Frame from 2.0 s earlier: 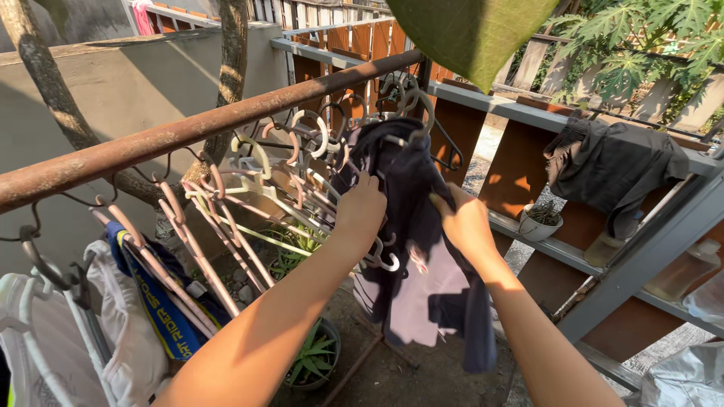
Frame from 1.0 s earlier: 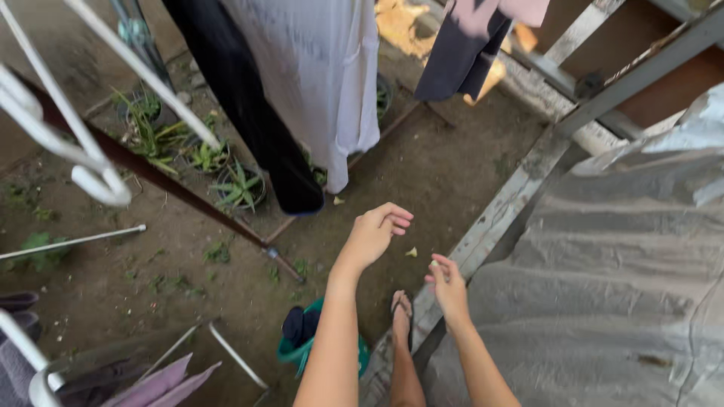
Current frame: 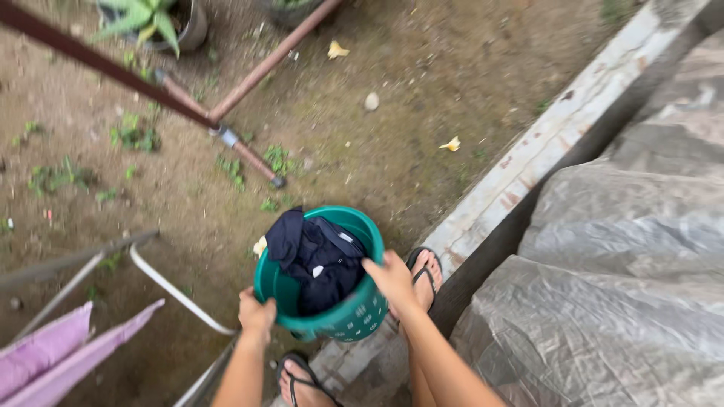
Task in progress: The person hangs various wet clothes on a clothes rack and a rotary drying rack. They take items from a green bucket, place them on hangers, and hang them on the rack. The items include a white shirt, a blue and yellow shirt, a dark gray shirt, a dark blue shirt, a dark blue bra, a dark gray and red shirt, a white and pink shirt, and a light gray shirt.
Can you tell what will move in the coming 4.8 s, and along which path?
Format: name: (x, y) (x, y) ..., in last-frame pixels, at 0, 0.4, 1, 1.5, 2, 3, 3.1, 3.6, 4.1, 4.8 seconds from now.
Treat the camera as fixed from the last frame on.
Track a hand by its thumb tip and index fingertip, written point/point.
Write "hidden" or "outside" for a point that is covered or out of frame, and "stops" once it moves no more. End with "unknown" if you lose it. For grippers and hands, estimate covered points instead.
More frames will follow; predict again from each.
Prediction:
green plastic bucket: (322, 275) (489, 248) (544, 228) (533, 241) stops
navy blue T-shirt: (315, 258) (315, 258) (315, 258) (520, 210) (511, 230) hidden hidden hidden hidden hidden
left hand: (272, 297)/(255, 285) (405, 249)/(395, 213) (478, 221)/(475, 187) (413, 215)/(419, 208) (438, 210)/(441, 224) unknown
right hand: (368, 265)/(377, 264) (512, 315)/(520, 313) (522, 254)/(533, 239) (533, 219)/(532, 215) (576, 285)/(542, 294) unknown

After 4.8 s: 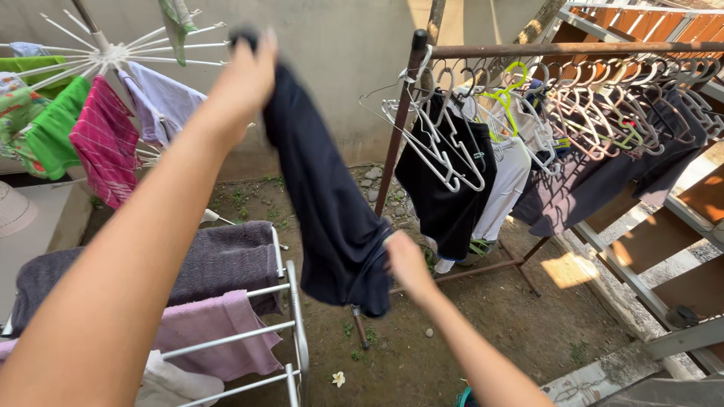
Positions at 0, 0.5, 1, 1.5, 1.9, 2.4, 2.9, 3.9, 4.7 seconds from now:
navy blue T-shirt: (328, 203) (446, 273) (617, 235) (613, 184) (579, 179) (573, 184) (576, 179) (576, 173) (640, 166)
pink plastic hanger: hidden hidden hidden hidden hidden hidden (611, 118) (711, 217) (708, 141)
left hand: (282, 47)/(261, 51) (441, 246)/(443, 213) (574, 198)/(599, 194) (597, 179)/(622, 163) (574, 175)/(592, 161) (560, 178)/(577, 168) (561, 178)/(580, 167) (564, 168)/(578, 157) (657, 117)/(656, 101)
right hand: (391, 239)/(388, 245) (493, 191)/(482, 199) (657, 212)/(657, 215) (624, 128)/(630, 116) (606, 126)/(598, 131) (640, 112)/(651, 105) (617, 112)/(618, 105) outside (677, 203)/(703, 186)

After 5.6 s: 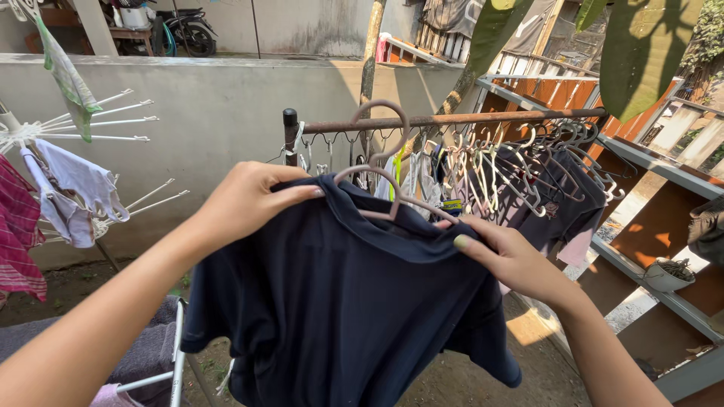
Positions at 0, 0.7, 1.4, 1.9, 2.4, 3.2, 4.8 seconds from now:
navy blue T-shirt: (351, 300) (527, 299) (536, 233) (523, 189) (491, 228) stops
pink plastic hanger: (379, 187) (573, 260) (549, 200) (537, 148) (510, 151) hidden hidden
dark blue bra: hidden hidden hidden hidden hidden outside (457, 358)
left hand: (317, 192)/(318, 181) (467, 239)/(475, 217) (478, 226)/(486, 220) (472, 233)/(478, 231) (471, 262)/(479, 258) (436, 387)/(443, 391) (465, 358)/(468, 358)
right hand: (463, 246)/(448, 229) (626, 298)/(621, 303) (565, 218)/(564, 221) (551, 169)/(550, 171) (517, 167)/(514, 168) outside unknown

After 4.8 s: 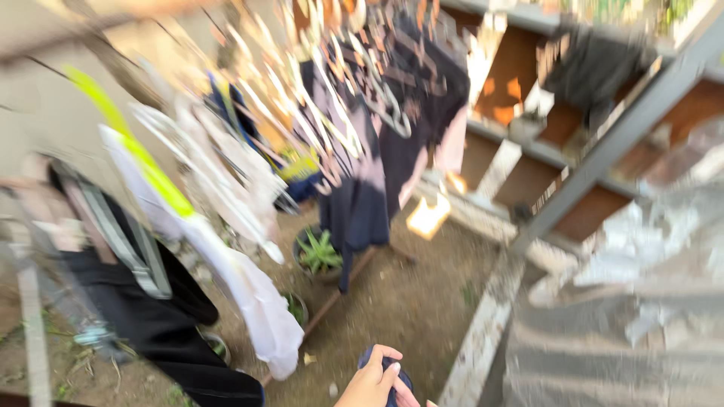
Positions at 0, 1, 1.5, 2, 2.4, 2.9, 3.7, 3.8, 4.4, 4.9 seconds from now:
dark blue bra: (385, 373) (346, 308) (312, 295) (385, 316) (443, 388) outside (467, 330) (470, 313) (366, 271) (336, 223)
pink plastic hanger: hidden (302, 121) (286, 106) (431, 161) (472, 258) (477, 267) (514, 244) (513, 235) (355, 157) (294, 109)
left hand: (394, 369)/(397, 361) (315, 273)/(337, 252) (286, 280)/(308, 251) (254, 277)/(259, 241) (337, 295)/(351, 303) (306, 296)/(324, 308) (355, 256)/(378, 207) (355, 247)/(377, 205) (304, 185)/(305, 161) (303, 213)/(304, 194)

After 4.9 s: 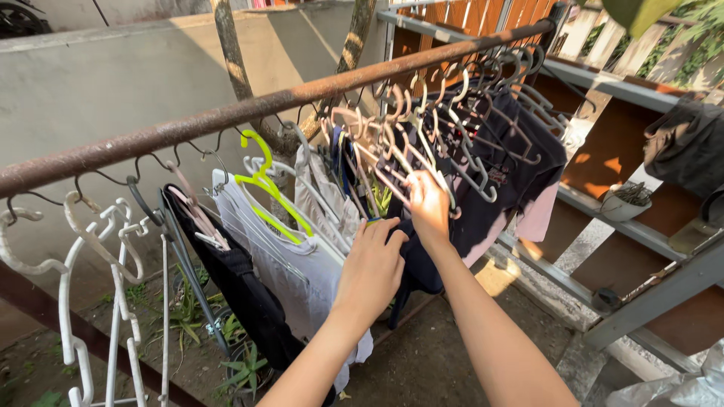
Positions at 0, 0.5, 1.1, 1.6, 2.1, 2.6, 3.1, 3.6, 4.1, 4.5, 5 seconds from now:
dark blue bra: (416, 271) (394, 256) hidden hidden hidden hidden hidden hidden hidden hidden hidden
pink plastic hanger: (402, 158) (387, 162) hidden hidden hidden hidden hidden hidden hidden hidden hidden
left hand: (395, 259)/(400, 241) (425, 295)/(432, 285) outside outside outside outside outside outside outside outside outside
right hand: (415, 179)/(409, 184) (402, 188)/(396, 186) outside outside outside outside outside outside outside outside outside

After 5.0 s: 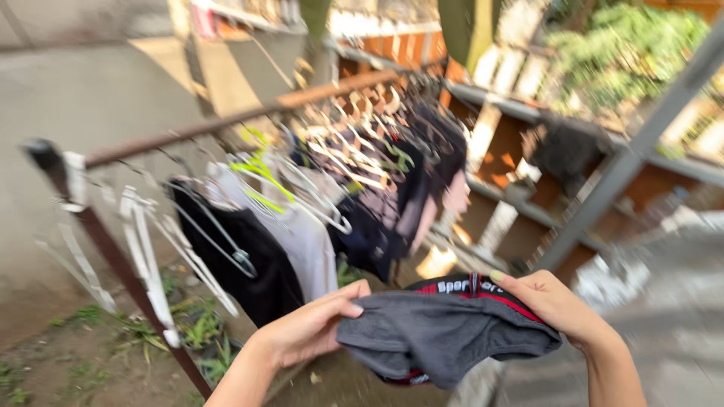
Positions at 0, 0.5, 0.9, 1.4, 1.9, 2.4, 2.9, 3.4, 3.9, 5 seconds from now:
dark gray and red sports garment: (441, 330) (393, 306) (378, 274) (359, 276) (332, 242) (326, 255) (325, 261) (319, 265) (305, 332) outside
pink plastic hanger: hidden hidden hidden hidden (357, 150) (361, 156) (361, 156) (445, 188) (356, 257) outside
left hand: (364, 312)/(375, 311) (320, 324)/(342, 295) (313, 274)/(330, 247) (349, 259)/(350, 266) (321, 245)/(334, 235) (332, 252)/(341, 252) (329, 262)/(339, 261) (314, 241)/(327, 245) (303, 289)/(315, 278) outside
right hand: (497, 279)/(500, 313) (425, 228)/(423, 245) (449, 253)/(444, 238) (418, 201)/(414, 194) (378, 157)/(373, 163) (379, 160)/(375, 167) (381, 149)/(377, 158) (465, 217)/(458, 217) (426, 257)/(411, 256) (310, 338)/(303, 321)

